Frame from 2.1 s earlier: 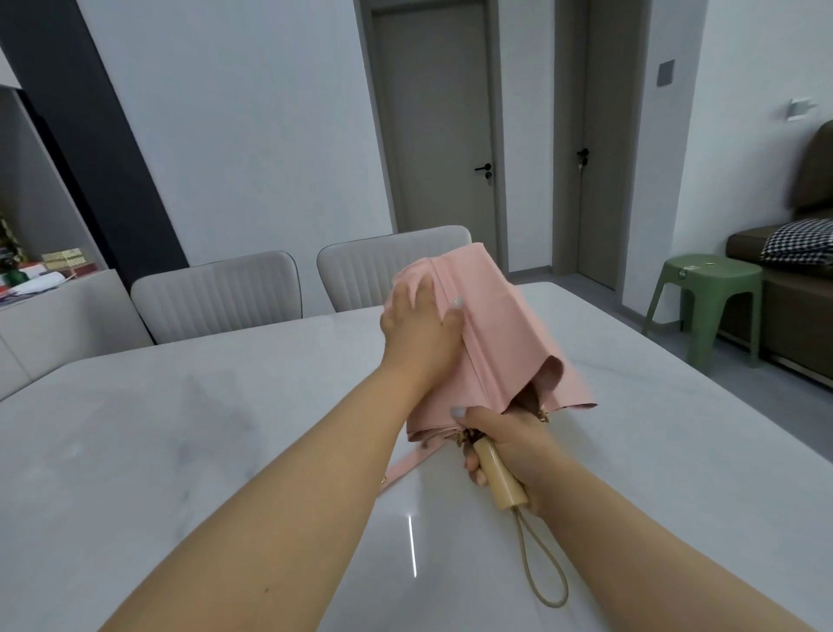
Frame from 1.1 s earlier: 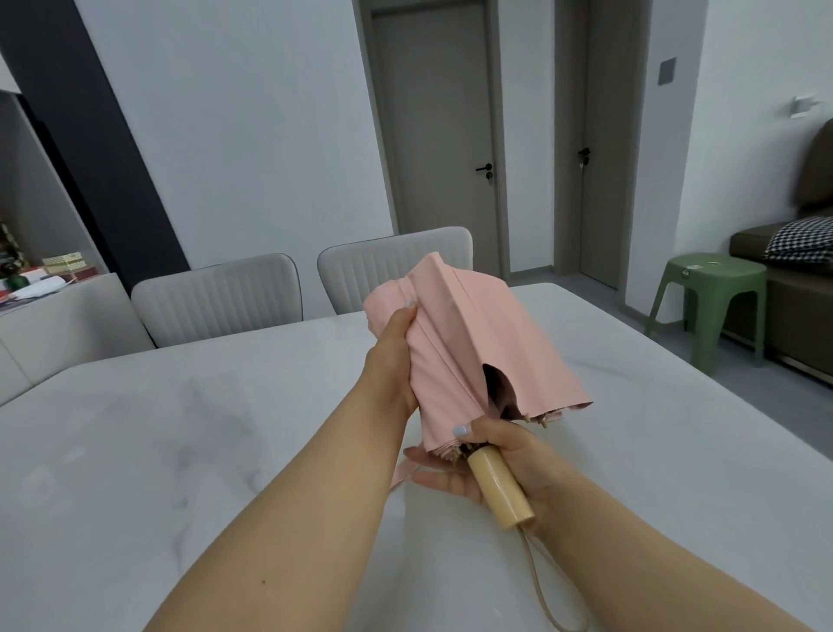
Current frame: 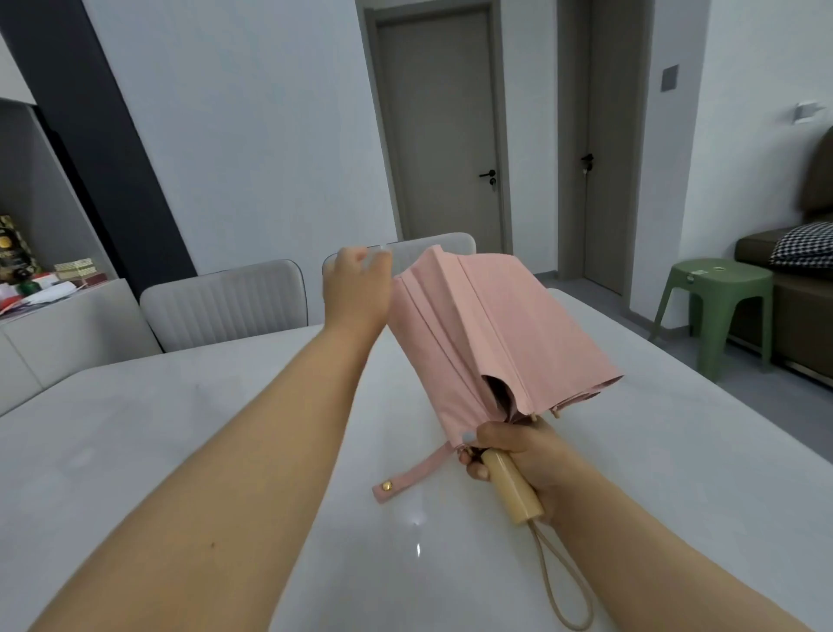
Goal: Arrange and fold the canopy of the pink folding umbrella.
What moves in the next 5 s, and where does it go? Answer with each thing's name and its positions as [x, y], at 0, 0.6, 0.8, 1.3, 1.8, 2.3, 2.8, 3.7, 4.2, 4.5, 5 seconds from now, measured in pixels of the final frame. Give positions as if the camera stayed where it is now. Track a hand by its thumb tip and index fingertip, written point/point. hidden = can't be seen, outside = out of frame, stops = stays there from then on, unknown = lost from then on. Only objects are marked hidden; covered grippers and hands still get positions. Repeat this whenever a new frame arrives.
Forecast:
left hand: [380, 247]/[384, 274] [414, 229]/[406, 252] [401, 241]/[391, 253] [397, 269]/[393, 273] [381, 276]/[410, 283] [376, 314]/[389, 300] [372, 315]/[387, 287] [432, 319]/[429, 334] [408, 303]/[413, 320] [383, 219]/[396, 255] [393, 214]/[388, 244]
right hand: [460, 443]/[462, 428] [461, 450]/[459, 436] [459, 453]/[456, 438] [459, 451]/[459, 427] [461, 451]/[461, 433] [515, 408]/[462, 409] [462, 429]/[464, 425] [465, 435]/[444, 400] [471, 444]/[461, 408] [473, 450]/[458, 418] [469, 451]/[469, 434]

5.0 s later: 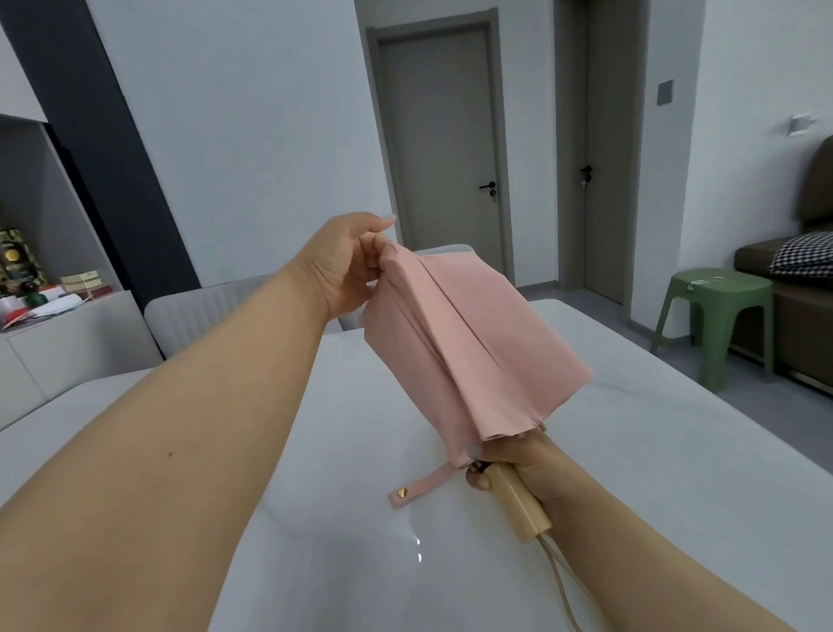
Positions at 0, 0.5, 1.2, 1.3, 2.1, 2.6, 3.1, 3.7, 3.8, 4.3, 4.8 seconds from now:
pink folding umbrella: [465, 369] [464, 372] [459, 380] [461, 377] [459, 380] [463, 381] [470, 384] [473, 385] [470, 385] [468, 382] [463, 385]
left hand: [394, 229]/[389, 259] [392, 250]/[377, 259] [394, 256]/[388, 266] [383, 253]/[375, 260] [384, 268]/[378, 268] [382, 256]/[370, 262] [389, 333]/[399, 317] [402, 365]/[398, 331] [382, 353]/[391, 328] [433, 319]/[393, 326] [426, 326]/[434, 342]
right hand: [469, 463]/[469, 446] [467, 459]/[462, 431] [464, 463]/[459, 431] [464, 463]/[460, 432] [465, 466]/[461, 433] [464, 457]/[458, 427] [463, 450]/[466, 429] [465, 435]/[475, 432] [467, 436]/[476, 432] [469, 440]/[470, 440] [466, 452]/[444, 418]

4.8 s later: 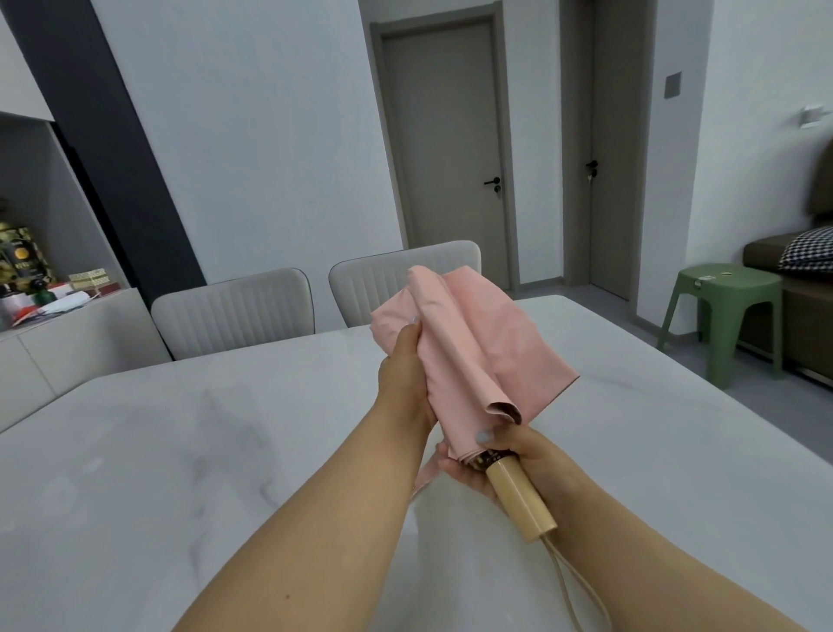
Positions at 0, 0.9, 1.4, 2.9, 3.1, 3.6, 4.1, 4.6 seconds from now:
left hand: [431, 322]/[439, 338] [407, 245]/[405, 272] [408, 283]/[399, 288] [382, 273]/[382, 277] [383, 288]/[380, 290] [410, 285]/[402, 249] [394, 333]/[397, 308] [381, 334]/[390, 322]
right hand: [471, 448]/[449, 414] [476, 455]/[458, 409] [469, 460]/[453, 423] [467, 469]/[456, 439] [467, 466]/[448, 430] [470, 453]/[455, 417] [517, 402]/[456, 405] [468, 441]/[468, 390]

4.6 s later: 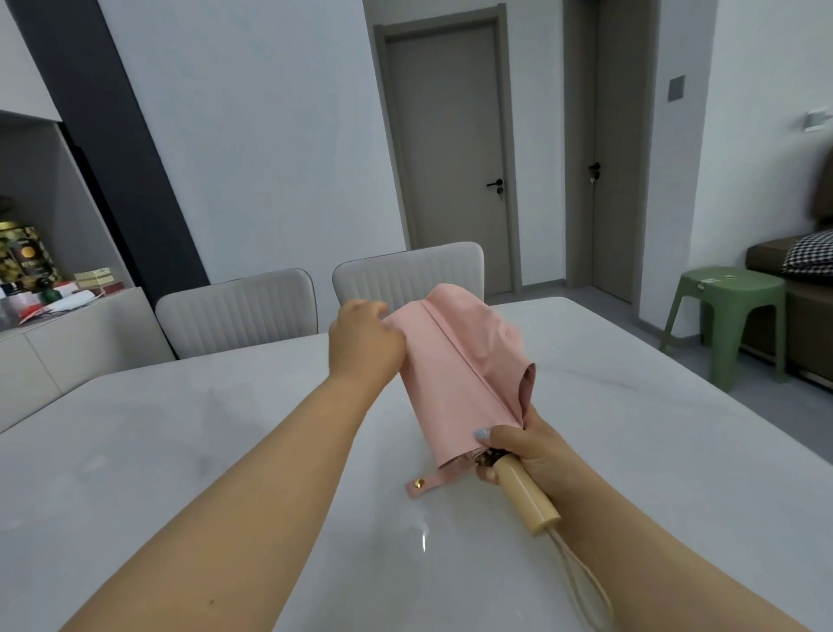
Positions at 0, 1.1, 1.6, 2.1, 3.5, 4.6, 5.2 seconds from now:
pink folding umbrella: [467, 387] [459, 385] [465, 378] [471, 373] [461, 372] [509, 371] [503, 373]
left hand: [386, 334]/[395, 322] [419, 325]/[438, 348] [418, 329]/[430, 349] [427, 316]/[444, 338] [399, 249]/[381, 253] [460, 394]/[453, 388] [426, 414]/[451, 401]
right hand: [472, 440]/[472, 390] [468, 446]/[463, 390] [486, 446]/[437, 442] [493, 448]/[456, 420] [471, 465]/[465, 443] [484, 433]/[481, 415] [524, 372]/[481, 398]

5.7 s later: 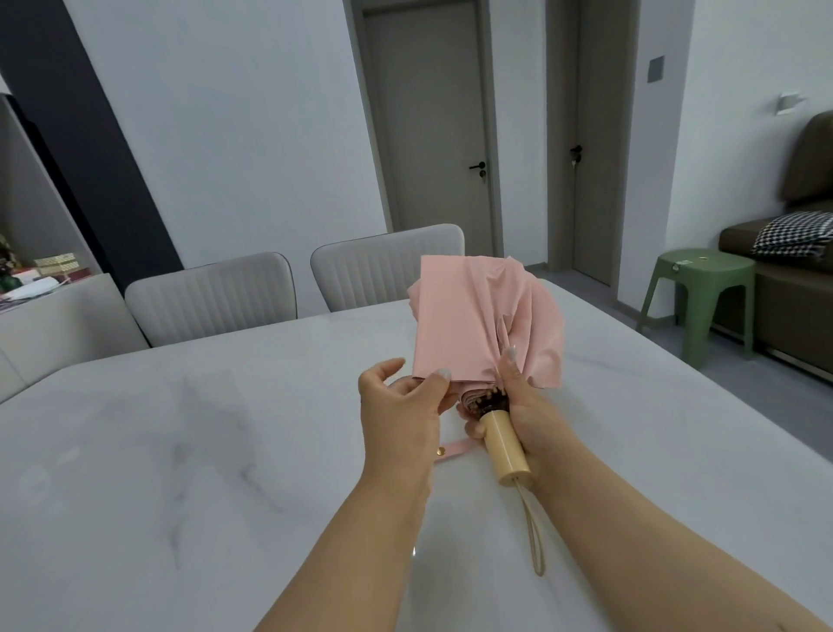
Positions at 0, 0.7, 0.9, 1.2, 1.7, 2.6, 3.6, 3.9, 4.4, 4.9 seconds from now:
pink folding umbrella: [483, 349] [477, 352] [478, 351] [479, 346] [468, 343] [455, 346] [439, 358] [450, 353] [471, 350] [490, 351]
left hand: [440, 371]/[408, 361] [453, 378]/[443, 377] [456, 389]/[445, 387] [460, 397]/[444, 395] [425, 306]/[396, 293] [353, 227]/[354, 220] [408, 245]/[400, 241] [388, 212]/[380, 217] [471, 346]/[454, 375] [457, 339]/[450, 381]
right hand: [495, 348]/[462, 378] [485, 349]/[454, 385] [476, 364]/[457, 376] [459, 390]/[458, 400] [451, 415]/[442, 403] [445, 426]/[447, 422] [445, 445]/[437, 429] [444, 439]/[441, 420] [450, 421]/[446, 408] [466, 409]/[470, 397]

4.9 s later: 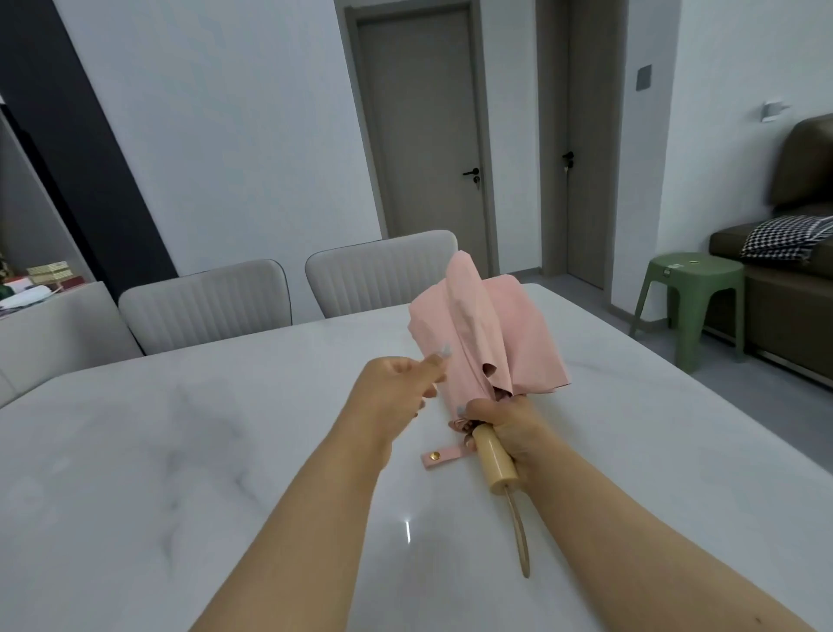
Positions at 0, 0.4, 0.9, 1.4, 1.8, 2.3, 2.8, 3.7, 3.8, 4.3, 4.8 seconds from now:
pink folding umbrella: [482, 356] [482, 357] [482, 356] [473, 357] [475, 354] [458, 355] [456, 345] [443, 351] [443, 350] [441, 357] [452, 359]
left hand: [447, 344]/[442, 386] [437, 380]/[430, 405] [439, 374]/[441, 374] [387, 300]/[394, 311] [420, 285]/[420, 284] [390, 312]/[404, 292] [372, 239]/[374, 219] [377, 248]/[365, 263] [375, 245]/[363, 259] [353, 274]/[341, 293] [409, 292]/[376, 307]
right hand: [458, 414]/[462, 401] [455, 419]/[457, 403] [457, 421]/[457, 407] [446, 423]/[456, 403] [442, 414]/[451, 404] [440, 405]/[438, 393] [446, 409]/[446, 399] [436, 419]/[438, 419] [438, 418]/[440, 417] [434, 421]/[433, 402] [433, 422]/[435, 409]

